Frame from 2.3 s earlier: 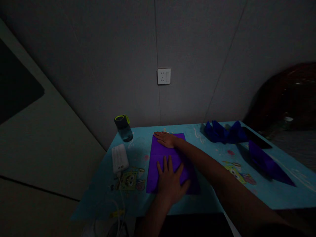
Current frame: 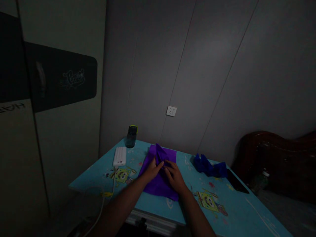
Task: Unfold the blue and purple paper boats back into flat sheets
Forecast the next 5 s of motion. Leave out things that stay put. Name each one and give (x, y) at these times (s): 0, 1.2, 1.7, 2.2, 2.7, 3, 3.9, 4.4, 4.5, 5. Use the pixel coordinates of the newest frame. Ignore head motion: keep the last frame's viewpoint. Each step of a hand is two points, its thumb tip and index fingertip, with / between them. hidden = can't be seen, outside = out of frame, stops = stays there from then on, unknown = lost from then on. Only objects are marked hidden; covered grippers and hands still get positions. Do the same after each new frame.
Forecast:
purple paper boat / creased purple sheet: (162, 159) (164, 160) (165, 159) (166, 158) (161, 160) (161, 161) (163, 164) (168, 164) (169, 164) (165, 163)
left hand: (163, 162)/(162, 155) (161, 160)/(162, 159) (164, 163)/(165, 164) (165, 162)/(166, 161) (156, 161)/(157, 154) (157, 167)/(157, 155) (162, 164)/(158, 153) (160, 159)/(157, 152) stops
right hand: (165, 171)/(161, 167) (169, 166)/(169, 159) (165, 161)/(170, 162) (168, 161)/(170, 164) (166, 159)/(165, 157) (161, 165)/(163, 160) (168, 164)/(169, 158) (176, 162)/(176, 158) (177, 162)/(176, 158) (173, 162)/(172, 156)

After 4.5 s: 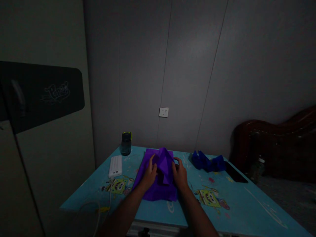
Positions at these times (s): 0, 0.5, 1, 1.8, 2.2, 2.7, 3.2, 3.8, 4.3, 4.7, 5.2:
purple paper boat / creased purple sheet: (164, 166) (161, 166) (162, 167) (162, 170) (164, 168) (162, 170) (171, 159) (167, 153) (160, 158) (159, 170) (157, 179)
left hand: (156, 163)/(154, 156) (156, 161)/(154, 157) (159, 163)/(157, 161) (159, 163)/(159, 162) (154, 160)/(158, 162) (157, 162)/(159, 164) (151, 154)/(155, 154) (144, 152)/(147, 152) (132, 154)/(130, 146) (154, 180)/(153, 172) (153, 185)/(152, 174)
right hand: (173, 163)/(173, 159) (169, 164)/(168, 158) (170, 162)/(167, 158) (165, 166)/(168, 165) (174, 163)/(171, 160) (168, 166)/(167, 169) (191, 151)/(189, 153) (194, 159)/(196, 167) (174, 179)/(165, 174) (163, 199)/(156, 192) (151, 163)/(152, 157)

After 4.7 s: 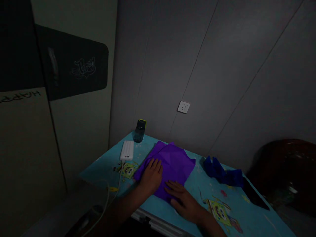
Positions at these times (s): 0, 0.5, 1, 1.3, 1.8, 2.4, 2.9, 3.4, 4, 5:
purple paper boat / creased purple sheet: (170, 168) (165, 175) (166, 175) (166, 174) (160, 173) (159, 175) (162, 174) (171, 169) (172, 166) (171, 149)
stack of purple and blue paper sheets: (154, 158) (154, 158) (154, 158) (154, 158) (154, 158) (154, 158) (173, 160) (177, 159) (177, 149) (177, 128)
left hand: (163, 175)/(163, 167) (161, 180)/(161, 167) (162, 178)/(162, 167) (164, 175)/(163, 167) (160, 194)/(164, 175) (159, 187)/(161, 171) (152, 178)/(151, 166) (158, 176)/(160, 166) (157, 173)/(157, 163) (161, 138)/(156, 134)
right hand: (171, 199)/(164, 189) (161, 157)/(162, 150) (163, 153)/(163, 148) (160, 152)/(159, 147) (151, 157)/(149, 150) (170, 154)/(170, 149) (176, 152)/(180, 149) unknown

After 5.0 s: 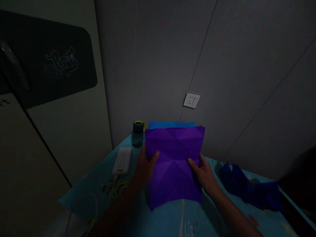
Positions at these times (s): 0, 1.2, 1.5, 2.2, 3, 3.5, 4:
purple paper boat / creased purple sheet: (175, 165) (183, 174) (181, 178) (180, 183) hidden hidden hidden
stack of purple and blue paper sheets: (175, 163) (182, 176) (180, 179) (180, 183) (212, 198) (181, 196) (179, 198)
left hand: (158, 151)/(153, 143) (171, 167)/(171, 162) (167, 159)/(169, 160) (172, 167)/(171, 164) (174, 184)/(187, 181) (180, 232)/(183, 201) (174, 190)/(177, 175)
right hand: (189, 158)/(190, 150) (200, 161)/(197, 154) (199, 162)/(195, 155) (193, 165)/(192, 156) unknown

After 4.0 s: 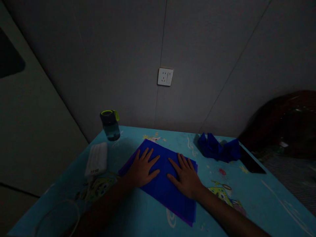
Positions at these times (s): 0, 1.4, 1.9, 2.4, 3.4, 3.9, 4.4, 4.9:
purple paper boat / creased purple sheet: hidden hidden hidden hidden (189, 160) (194, 161) (193, 168) (170, 172)
stack of purple and blue paper sheets: (164, 176) (164, 180) (164, 180) (163, 173) (189, 157) (194, 158) (193, 166) (170, 172)
blue paper boat: (208, 146) (154, 147) (141, 148) (116, 150) (132, 159) stops
left hand: (159, 171)/(160, 156) (153, 158)/(156, 154) (135, 154)/(139, 158) (110, 154)/(120, 153) (158, 160)/(152, 141) (169, 167)/(160, 148) (173, 169)/(168, 152) (163, 158)/(160, 145)
right hand: (168, 176)/(169, 159) (157, 178)/(153, 169) (155, 205)/(159, 172) (158, 197)/(160, 186) (214, 170)/(207, 159) (208, 173)/(216, 153) (219, 167)/(219, 156) (180, 161)/(187, 148)

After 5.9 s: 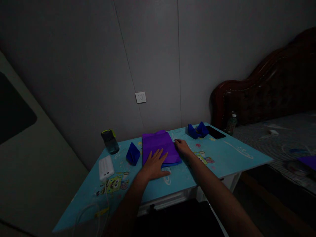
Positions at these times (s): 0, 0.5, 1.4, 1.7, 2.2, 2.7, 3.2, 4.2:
purple paper boat / creased purple sheet: (159, 147) (158, 142) (159, 146) (156, 132) (157, 137) (165, 145) (158, 148) (158, 146)
stack of purple and blue paper sheets: (159, 149) (159, 143) (159, 148) (157, 132) (157, 135) (166, 136) (158, 149) (155, 151)
left hand: (169, 173)/(168, 153) (157, 153)/(160, 145) (164, 165)/(163, 152) (150, 142)/(139, 133) (148, 141)/(139, 134) (151, 145)/(149, 143) (149, 143)/(141, 133) (158, 152)/(160, 152)
right hand: (174, 140)/(172, 141) (173, 142)/(171, 142) (167, 145)/(168, 138) (170, 140)/(171, 131) (169, 141)/(171, 131) (174, 139)/(177, 134) (168, 142)/(170, 137) (192, 136)/(194, 130)

